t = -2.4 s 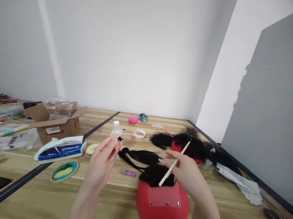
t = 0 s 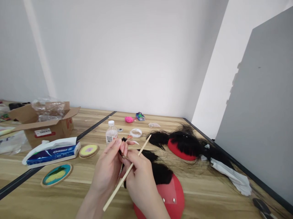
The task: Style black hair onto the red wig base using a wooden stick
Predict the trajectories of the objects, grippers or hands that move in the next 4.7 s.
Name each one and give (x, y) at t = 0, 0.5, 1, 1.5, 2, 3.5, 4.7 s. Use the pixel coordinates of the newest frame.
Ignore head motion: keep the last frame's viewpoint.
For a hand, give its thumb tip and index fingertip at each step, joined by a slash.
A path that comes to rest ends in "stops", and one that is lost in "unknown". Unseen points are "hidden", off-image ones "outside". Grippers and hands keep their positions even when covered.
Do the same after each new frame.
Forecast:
wooden stick: (128, 172) (142, 164) (156, 172) (128, 170) (130, 172) (139, 176) (143, 176)
left hand: (123, 139)/(124, 153) (118, 140)/(112, 153) (124, 141)/(118, 154) (122, 142)/(117, 157) (121, 139)/(122, 151) (131, 148)/(126, 157) (128, 143)/(125, 137)
right hand: (125, 160)/(114, 162) (135, 157)/(129, 158) (143, 170)/(142, 149) (131, 168)/(118, 158) (133, 169)/(124, 172) (130, 166)/(135, 178) (129, 163)/(136, 179)

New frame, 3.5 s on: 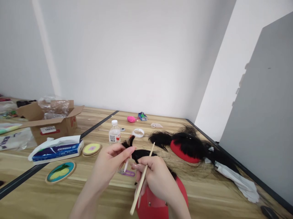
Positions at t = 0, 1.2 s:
left hand: (136, 148)/(130, 158) (132, 143)/(130, 137)

